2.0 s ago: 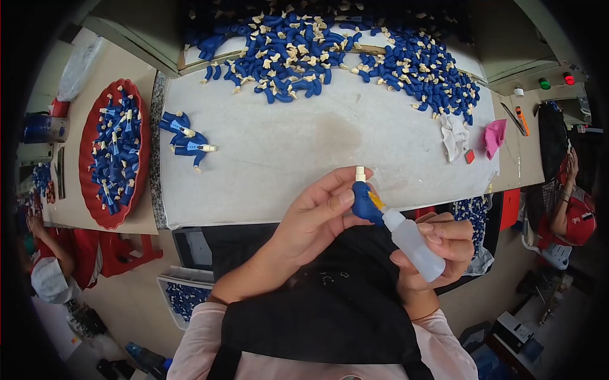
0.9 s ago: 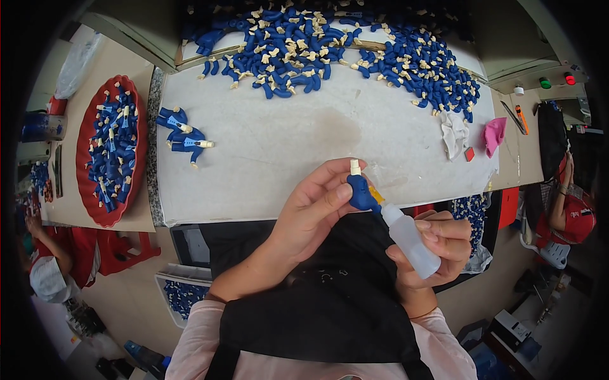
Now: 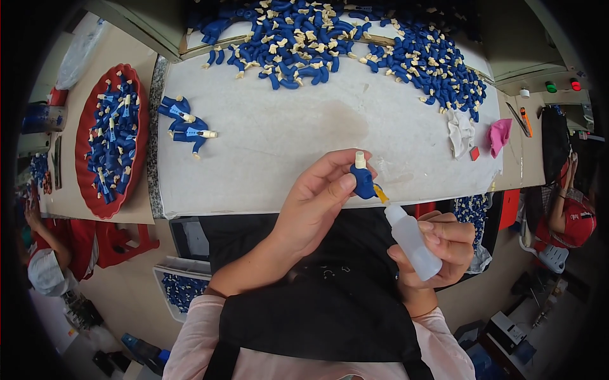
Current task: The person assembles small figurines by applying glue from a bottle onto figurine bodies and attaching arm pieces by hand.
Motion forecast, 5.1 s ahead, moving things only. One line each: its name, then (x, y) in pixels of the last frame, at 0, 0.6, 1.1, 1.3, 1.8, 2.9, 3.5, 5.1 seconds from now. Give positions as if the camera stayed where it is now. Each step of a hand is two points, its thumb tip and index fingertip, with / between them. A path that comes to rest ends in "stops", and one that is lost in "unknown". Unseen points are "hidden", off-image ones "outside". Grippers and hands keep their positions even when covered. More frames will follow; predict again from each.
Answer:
translucent glue bottle with yellow nozzle: (412, 240) (414, 243) (416, 240) (418, 238) (419, 236) hidden (486, 171) (425, 202)
blue figurine body: (363, 180) (365, 186) (369, 194) (370, 193) (372, 190) (296, 156) (346, 174) (362, 183)
blue figurine arm piece: hidden hidden hidden hidden hidden hidden (455, 157) (375, 181)
left hand: (352, 181)/(362, 156) (351, 181)/(370, 157) (356, 181)/(377, 165) (356, 181)/(376, 165) (361, 182)/(378, 163) (288, 155)/(299, 121) (331, 167)/(348, 141) (344, 174)/(363, 156)
right hand: (380, 255)/(427, 238) (383, 260)/(432, 239) (381, 250)/(434, 235) (381, 247)/(435, 233) (389, 247)/(437, 234) (455, 108)/(464, 101) (461, 158)/(462, 152) (378, 189)/(388, 180)

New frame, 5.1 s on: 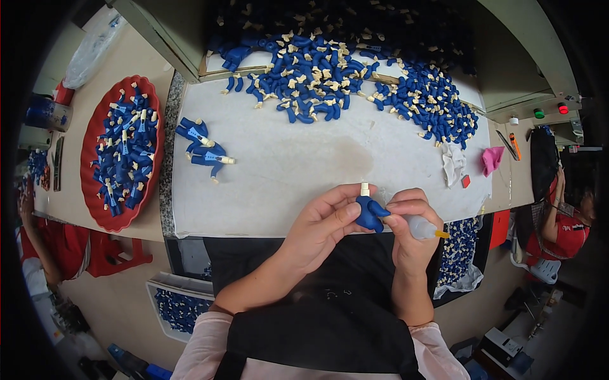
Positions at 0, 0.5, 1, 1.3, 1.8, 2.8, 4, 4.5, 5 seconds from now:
translucent glue bottle with yellow nozzle: (422, 228) (414, 240) (405, 255) (384, 266) (396, 273) (392, 279) (390, 277) (424, 252) (431, 224)
blue figurine body: (367, 212) (368, 213) (370, 213) (366, 210) (370, 224) (368, 226) (375, 224) (373, 221) (348, 180)
blue figurine arm piece: (379, 210) (377, 211) (371, 217) (368, 220) (362, 225) (360, 228) (366, 225) hidden hidden
left hand: (353, 204)/(369, 188) (356, 205)/(372, 188) (360, 210)/(373, 192) (361, 213)/(373, 194) (353, 212)/(373, 198) (351, 217)/(372, 203) (359, 214)/(382, 200) (363, 208)/(367, 187) (345, 174)/(353, 164)
right hand: (382, 217)/(390, 209) (382, 217)/(388, 207) (387, 226)/(385, 212) (381, 234)/(381, 219) (372, 247)/(384, 235) (367, 247)/(380, 242) (371, 246)/(382, 239) (402, 246)/(432, 227) (419, 238)/(437, 212)

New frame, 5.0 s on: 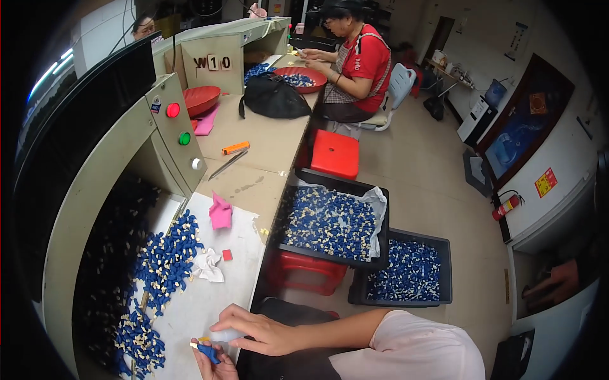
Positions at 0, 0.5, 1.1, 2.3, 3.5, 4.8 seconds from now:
translucent glue bottle with yellow nozzle: (226, 334) (230, 329) (232, 362) stops
blue figurine body: (207, 352) (221, 367) stops
left hand: (200, 357)/(200, 343) (211, 373)/(206, 354) stops
right hand: (235, 345)/(216, 329) (231, 340)/(227, 317) (241, 378)/(228, 351) outside/(228, 359) (246, 379)/(228, 362) (243, 376)/(227, 358)

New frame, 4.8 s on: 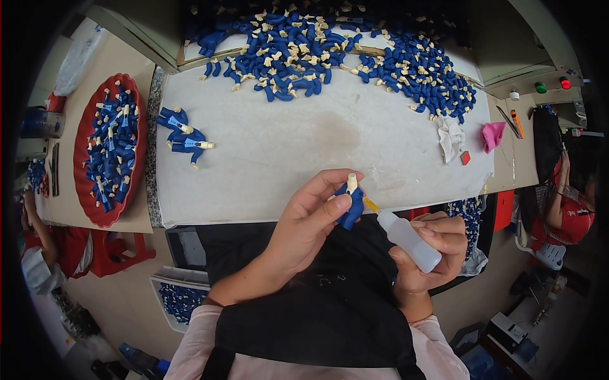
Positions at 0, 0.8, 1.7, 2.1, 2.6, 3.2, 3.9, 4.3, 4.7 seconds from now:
translucent glue bottle with yellow nozzle: (408, 240) (356, 91) (423, 222) (412, 231) (407, 228) (396, 218) (388, 211) (384, 203) (380, 199)
blue figurine body: (351, 204) (300, 190) (357, 211) (357, 208) (356, 206) (349, 201) (347, 199) (344, 194) (342, 194)
blue figurine arm piece: (341, 191) hidden (344, 199) (342, 200) (342, 202) (334, 201) (332, 200) (330, 195) (329, 194)
blue figurine arm piece: hidden hidden (383, 202) (376, 206) (374, 203) (362, 197) (359, 195) (356, 190) (353, 188)
left hand: (347, 198)/(357, 176) (284, 183)/(301, 156) (348, 208)/(357, 183) (353, 212)/(357, 186) (354, 213)/(357, 191) (348, 207)/(346, 186) (343, 203)/(341, 185) (342, 198)/(339, 182) (342, 197)/(338, 180)
right hand: (381, 251)/(424, 233) (352, 94)/(340, 80) (382, 212)/(386, 197) (382, 215)/(384, 203) (377, 216)/(383, 203) (373, 207)/(373, 195) (365, 206)/(369, 197) (362, 199)/(368, 192) (364, 204)/(365, 187)

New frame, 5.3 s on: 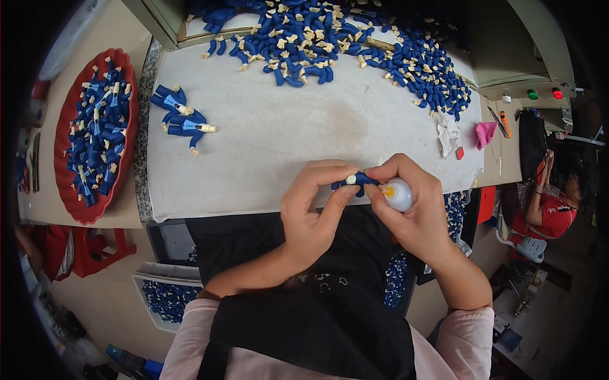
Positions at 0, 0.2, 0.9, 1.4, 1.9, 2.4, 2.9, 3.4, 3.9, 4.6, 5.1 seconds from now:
translucent glue bottle with yellow nozzle: (398, 195) (405, 205) (413, 228) (399, 226) (407, 200) (406, 199) (386, 197) (409, 196) (422, 198) (435, 194) (436, 197)
blue figurine body: (353, 183) (362, 183) (374, 188) (376, 190) (376, 182) (369, 190) (323, 160) hidden hidden (208, 124) (208, 124)
blue figurine arm piece: (338, 184) hidden hidden hidden (357, 190) hidden hidden hidden hidden hidden hidden
blue figurine arm piece: (367, 180) (376, 186) (370, 189) (362, 181) (376, 163) (382, 181) (340, 156) hidden hidden (225, 118) (225, 118)
blue figurine body: hidden hidden hidden hidden hidden hidden hidden hidden hidden (383, 109) (361, 173)
left hand: (350, 187)/(350, 171) (354, 192)/(353, 179) (356, 190)/(355, 163) (347, 175)/(364, 164) (347, 171)/(365, 152) (354, 191)/(358, 167) (310, 157)/(318, 133) (219, 112)/(222, 93) (370, 4)/outside (380, 78)/(384, 86) (350, 150)/(369, 139)
right hand: (375, 195)/(379, 181) (376, 194)/(379, 184) (364, 220)/(401, 183) (361, 214)/(386, 187) (380, 202)/(384, 181) (372, 189)/(380, 172) (351, 193)/(368, 152) (380, 189)/(391, 164) (407, 203)/(425, 166) (426, 206)/(436, 174) (429, 206)/(439, 175)

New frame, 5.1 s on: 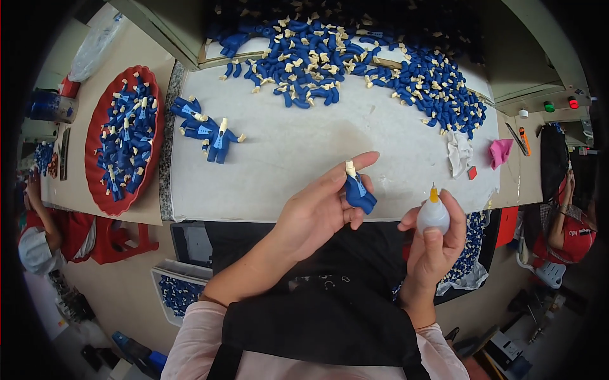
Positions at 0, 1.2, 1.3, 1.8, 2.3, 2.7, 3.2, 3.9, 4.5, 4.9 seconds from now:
translucent glue bottle with yellow nozzle: (433, 218) (418, 259) (418, 260) (419, 258) (411, 261) (415, 260) (413, 254) (456, 230) (432, 143) (442, 188)
blue figurine body: (358, 191) (370, 211) (370, 212) (368, 208) (362, 203) (368, 209) (368, 211) (343, 192) (329, 184) (357, 196)
left hand: (344, 170)/(369, 158) (355, 203)/(372, 190) (355, 204)/(371, 190) (356, 204)/(368, 188) (354, 203)/(365, 184) (356, 205)/(374, 188) (355, 204)/(371, 190) (329, 188)/(348, 173) (313, 179)/(332, 162) (343, 190)/(361, 175)
right hand: (425, 226)/(439, 195) (381, 277)/(433, 256) (385, 274)/(436, 258) (377, 270)/(433, 256) (380, 283)/(427, 261) (381, 279)/(428, 255) (382, 275)/(431, 250) (435, 233)/(470, 225) (431, 140)/(429, 123) (405, 183)/(414, 177)

